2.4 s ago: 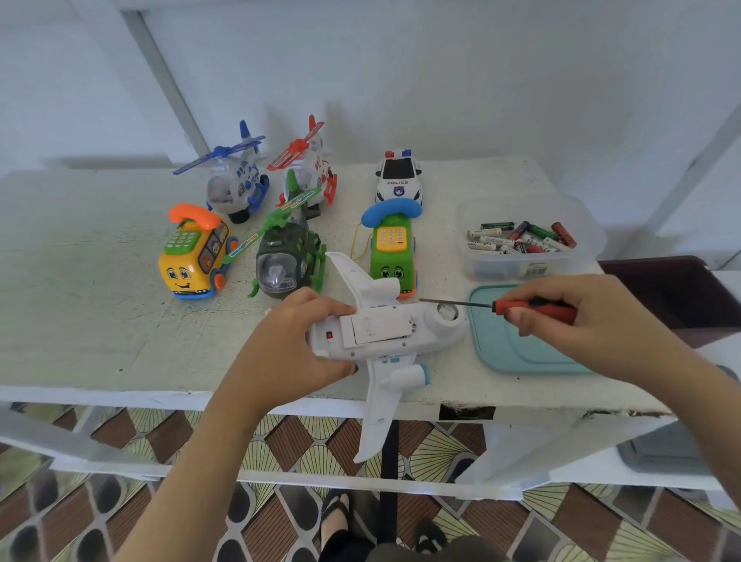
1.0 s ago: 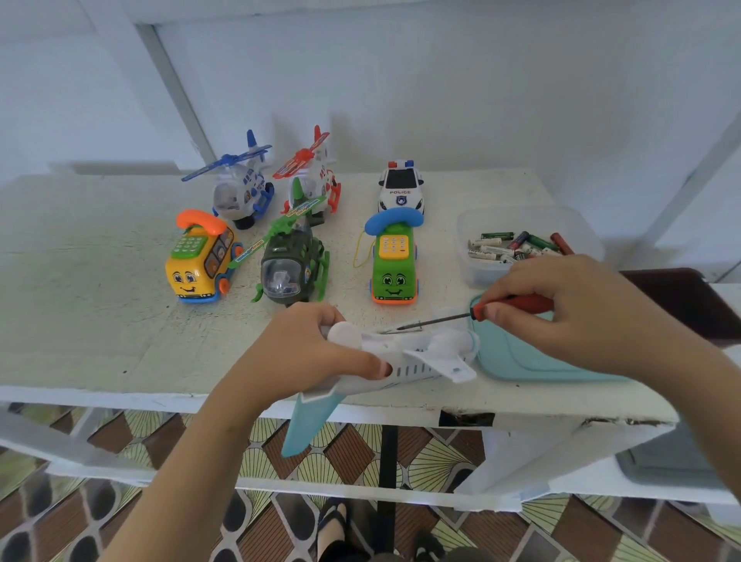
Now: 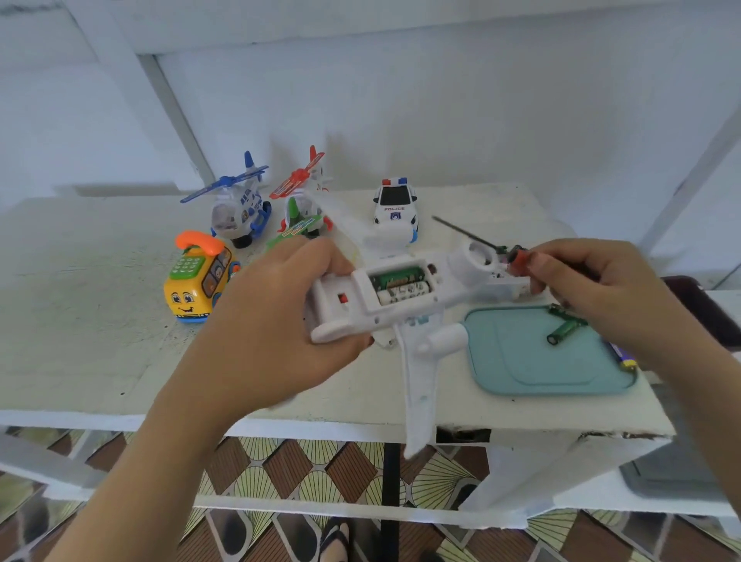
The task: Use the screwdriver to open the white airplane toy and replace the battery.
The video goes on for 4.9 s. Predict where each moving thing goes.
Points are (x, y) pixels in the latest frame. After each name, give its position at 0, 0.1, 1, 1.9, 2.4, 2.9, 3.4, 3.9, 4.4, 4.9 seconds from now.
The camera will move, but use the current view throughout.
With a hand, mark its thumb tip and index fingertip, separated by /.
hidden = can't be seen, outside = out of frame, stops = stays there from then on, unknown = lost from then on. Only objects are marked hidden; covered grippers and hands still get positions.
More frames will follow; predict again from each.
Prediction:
white toy airplane: (403, 292) (406, 273) (504, 178) (511, 176) (517, 188) (507, 176) (506, 175) (500, 184) (494, 180) (504, 174)
red-handled screwdriver: (514, 256) (529, 248) (579, 214) (569, 218) (591, 221) (606, 202) (592, 198) (596, 212) (578, 222) (551, 209)
white battery: (403, 292) (414, 276) (508, 181) (513, 190) (521, 201) hidden hidden hidden hidden hidden
green battery: (397, 278) (407, 262) (497, 174) (504, 187) (501, 183) (497, 178) (497, 176) (496, 187) (495, 249) (495, 249)
left hand: (373, 335)/(347, 281) (377, 310)/(358, 261) (463, 207)/(458, 168) (453, 198)/(488, 172) (460, 206)/(496, 191) (473, 206)/(473, 169) (476, 202)/(468, 171) (467, 208)/(467, 176) (439, 212)/(459, 190) (456, 208)/(475, 176)
right hand: (527, 254)/(514, 277) (538, 246)/(522, 259) (555, 237)/(543, 246) (538, 240)/(542, 264) (547, 245)/(549, 261) (574, 221)/(569, 243) (571, 210)/(553, 237) (572, 227)/(560, 239) (561, 232)/(554, 252) (526, 218)/(526, 242)

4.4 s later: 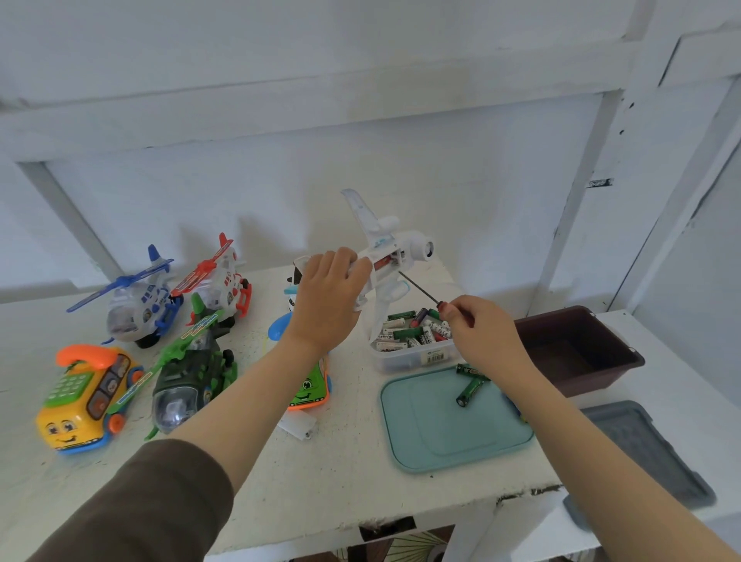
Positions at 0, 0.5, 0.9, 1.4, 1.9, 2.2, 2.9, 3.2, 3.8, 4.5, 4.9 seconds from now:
white toy airplane: (384, 260) (389, 256) (394, 262) (394, 260) (406, 262) (391, 252) (268, 307) (308, 408) (335, 463) (324, 469) (315, 468)
red-handled screwdriver: (441, 306) (410, 302) (408, 314) (424, 316) (435, 305) (440, 318) (381, 416) (364, 433) (323, 442) stops
orange battery: (384, 262) (388, 258) (396, 267) (395, 264) (433, 331) stops
green battery: (469, 392) (469, 392) (469, 392) (469, 392) (469, 392) (469, 392) hidden hidden (455, 391) (317, 451) (327, 459)
left hand: (341, 292)/(355, 272) (355, 289)/(362, 262) (346, 298)/(365, 269) (345, 295)/(368, 268) (362, 281)/(389, 271) (344, 281)/(365, 255) (268, 366)/(224, 337) (290, 480)/(260, 435) (307, 527)/(288, 460) (301, 511)/(293, 454) (299, 506)/(288, 452)
right hand: (446, 301)/(444, 321) (412, 295)/(417, 316) (418, 305)/(421, 338) (433, 304)/(427, 332) (438, 294)/(428, 321) (441, 307)/(436, 330) (396, 388)/(404, 380) (382, 401)/(396, 396) (455, 393)/(456, 385) (318, 443)/(317, 426) (326, 455)/(343, 442)

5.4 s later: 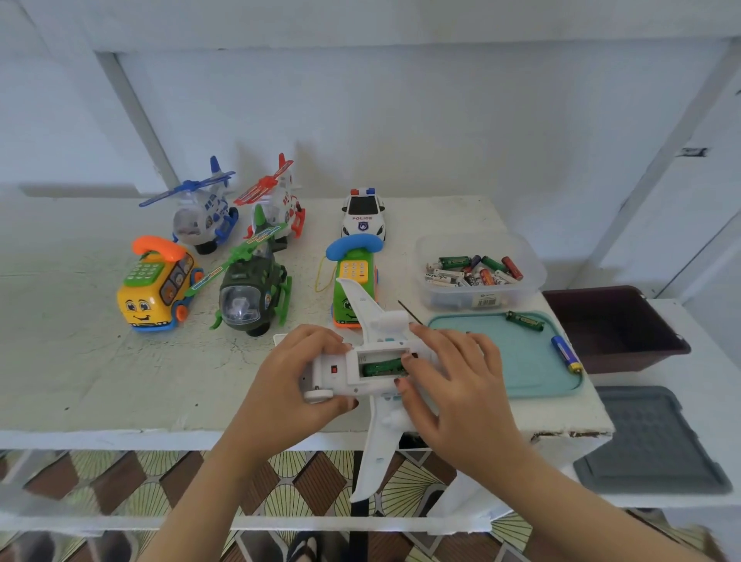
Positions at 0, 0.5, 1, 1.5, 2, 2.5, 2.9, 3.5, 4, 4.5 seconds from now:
green battery: (524, 321) (524, 321) (524, 321) (513, 317) (501, 312) (381, 342) (385, 368) stops
blue and yellow battery: (566, 353) (566, 353) (566, 353) (566, 353) (566, 353) (566, 353) (566, 353) (566, 353) (562, 346) (470, 319)
right hand: (405, 374)/(409, 365) (393, 383)/(406, 368) (375, 385)/(400, 383) (502, 296)/(507, 299) (506, 307)/(506, 302) (375, 334)/(374, 325) (369, 372)/(363, 370) (383, 366)/(371, 354) (559, 340)/(577, 344) (488, 319)/(473, 310)

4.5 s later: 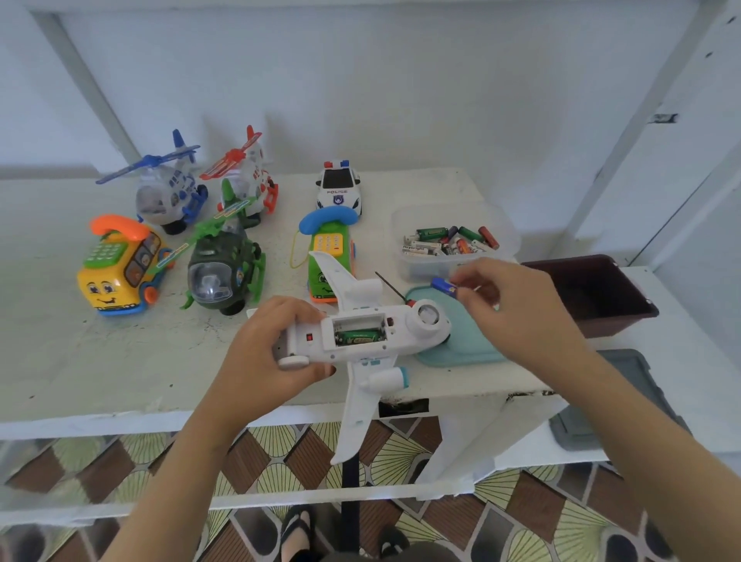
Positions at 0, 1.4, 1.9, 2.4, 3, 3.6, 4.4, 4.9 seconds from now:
white toy airplane: (364, 334) (355, 335) (349, 336) (337, 337) (339, 339) (295, 367) (246, 377) (256, 371)
red-handled screwdriver: (409, 302) (409, 302) (409, 302) hidden hidden (381, 299) (381, 327) (381, 327)
green battery: (358, 340) (358, 339) (354, 338) hidden hidden (290, 376) (241, 387) (250, 380)
green battery: (360, 335) (355, 335) (351, 334) (346, 337) (341, 340) (283, 373) (230, 383) (241, 376)
blue and yellow battery: (445, 286) (359, 322) (354, 325) (350, 324) (335, 325) (283, 361) (229, 371) (240, 364)
left hand: (334, 367)/(319, 325) (331, 364)/(319, 322) (331, 362)/(320, 319) (333, 361)/(321, 317) (331, 367)/(322, 323) (259, 405)/(254, 352) (210, 422)/(200, 366) (219, 413)/(211, 357)
right hand: (461, 284)/(447, 276) (383, 343)/(388, 319) (370, 351)/(375, 330) (344, 340)/(336, 332) (355, 334)/(337, 323) (385, 299)/(374, 302) (322, 315)/(327, 307) (343, 327)/(353, 320)

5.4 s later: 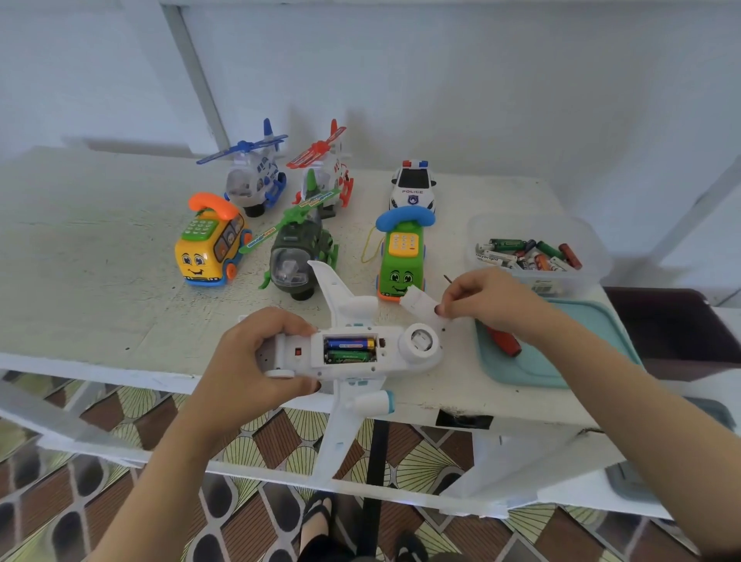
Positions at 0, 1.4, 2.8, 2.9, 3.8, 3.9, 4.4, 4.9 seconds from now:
white toy airplane: (352, 352) (374, 346) stops
white battery cover: (424, 307) (380, 337) (379, 337) (379, 339) (379, 335) (379, 335) (377, 336) (379, 342)
left hand: (319, 385)/(315, 334) (341, 370)/(340, 319) stops
right hand: (435, 311)/(442, 310) (394, 334)/(389, 326) (388, 327)/(384, 323) (389, 330)/(385, 326) (388, 325)/(384, 321) (389, 326)/(383, 321) (384, 318)/(381, 319) (389, 328)/(386, 328)

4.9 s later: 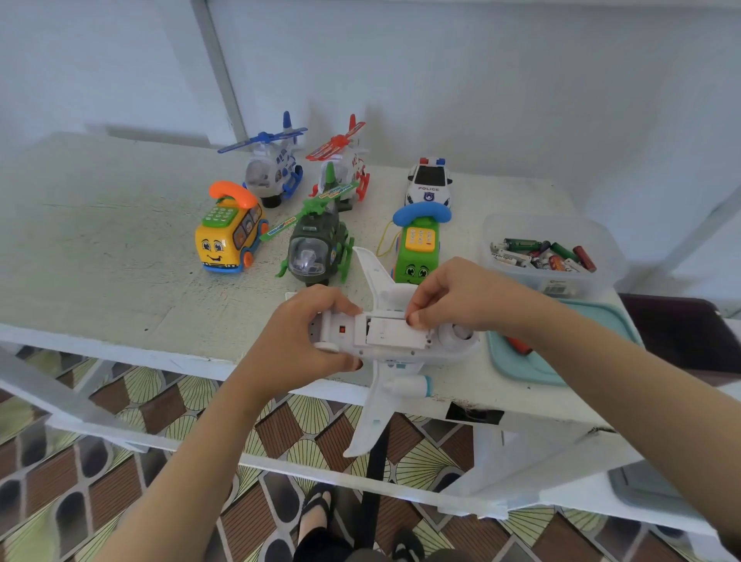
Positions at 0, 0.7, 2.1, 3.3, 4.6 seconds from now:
white battery cover: (396, 333) (398, 326) (429, 279) (390, 329) (392, 329)
left hand: (359, 361)/(359, 310) (359, 360)/(359, 310) (358, 360)/(360, 318) (365, 339)/(364, 309) (366, 338)/(365, 311)
right hand: (406, 319)/(403, 319) (407, 312)/(404, 312) (441, 277)/(440, 281) (402, 318)/(394, 311) (400, 313)/(392, 314)

